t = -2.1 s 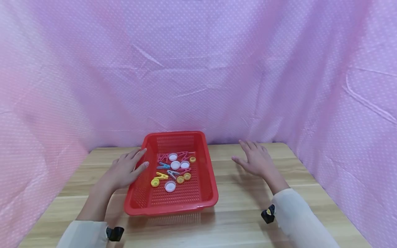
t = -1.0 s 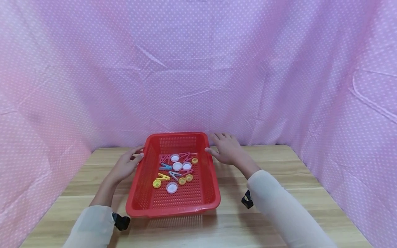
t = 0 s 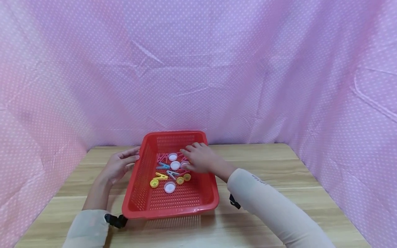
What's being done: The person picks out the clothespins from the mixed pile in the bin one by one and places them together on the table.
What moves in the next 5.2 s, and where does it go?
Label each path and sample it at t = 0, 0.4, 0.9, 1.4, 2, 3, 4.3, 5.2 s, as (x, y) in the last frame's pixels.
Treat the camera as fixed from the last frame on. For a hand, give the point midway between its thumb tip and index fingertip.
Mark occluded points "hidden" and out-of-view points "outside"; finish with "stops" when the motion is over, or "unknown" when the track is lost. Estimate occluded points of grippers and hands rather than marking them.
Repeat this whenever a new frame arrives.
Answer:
pale blue clothespin: (172, 174) (172, 174) (172, 174) (170, 173) (171, 175) (173, 174) (213, 149) (246, 155)
right hand: (179, 161) (173, 172) (170, 182) (171, 186) (171, 183) (171, 179) (208, 152) (242, 156)

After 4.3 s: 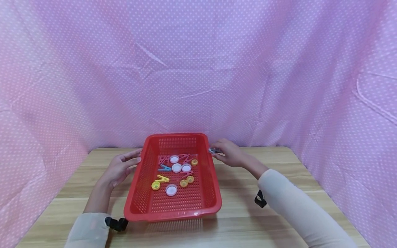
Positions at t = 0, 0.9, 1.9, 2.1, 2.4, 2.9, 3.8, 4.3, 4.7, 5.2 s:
pale blue clothespin: (215, 152) (248, 157) (266, 159) (267, 159) (270, 159) (274, 159) stops
right hand: (210, 155) (244, 159) (263, 161) (265, 161) (267, 161) (273, 161) (275, 155) (268, 146) (255, 137) (231, 136)

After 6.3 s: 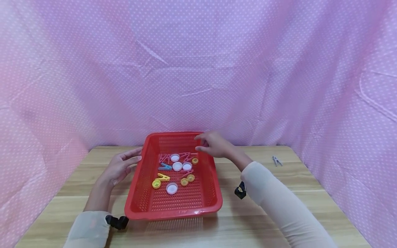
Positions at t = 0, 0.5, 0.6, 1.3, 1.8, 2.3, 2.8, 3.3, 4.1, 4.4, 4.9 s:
pink clothespin: (187, 172) (187, 172) (187, 172) (185, 172) (182, 174) (180, 177) stops
right hand: (193, 146) (180, 161) (179, 164) (179, 177) (176, 180) (174, 185) (172, 181) (173, 184) (172, 183) (169, 180) (172, 183)

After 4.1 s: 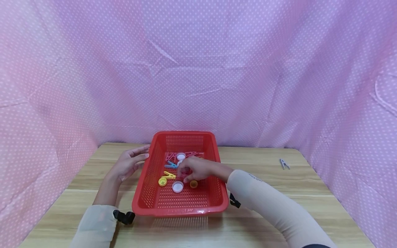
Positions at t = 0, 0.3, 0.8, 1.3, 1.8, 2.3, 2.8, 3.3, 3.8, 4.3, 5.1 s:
pink clothespin: (184, 175) (184, 175) (184, 175) (189, 172) (192, 171) (204, 163) (222, 155) (247, 150) (265, 153) (273, 159) (275, 163)
right hand: (178, 182) (176, 178) (178, 182) (180, 178) (185, 177) (197, 168) (217, 159) (241, 153) (259, 155) (267, 160) (272, 166)

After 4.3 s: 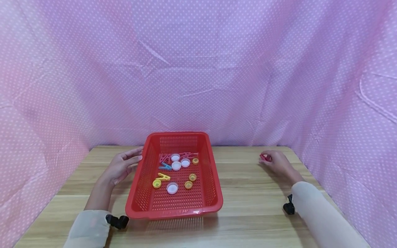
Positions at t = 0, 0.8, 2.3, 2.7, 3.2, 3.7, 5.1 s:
right hand: (260, 159) (266, 164) (254, 144) (232, 133) (205, 124) (180, 130) (181, 159)

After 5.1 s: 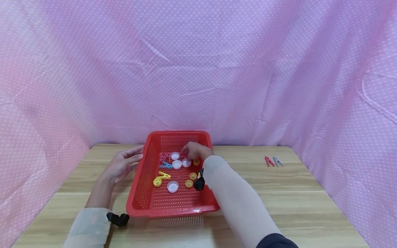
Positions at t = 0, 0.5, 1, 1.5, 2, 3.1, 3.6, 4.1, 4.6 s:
pink clothespin: hidden hidden (182, 165) (181, 165) (181, 164) (172, 154) (167, 146) (172, 141) (188, 138)
right hand: (181, 158) (174, 167) (175, 163) (179, 167) (178, 169) (169, 158) (162, 149) (168, 145) (184, 141)

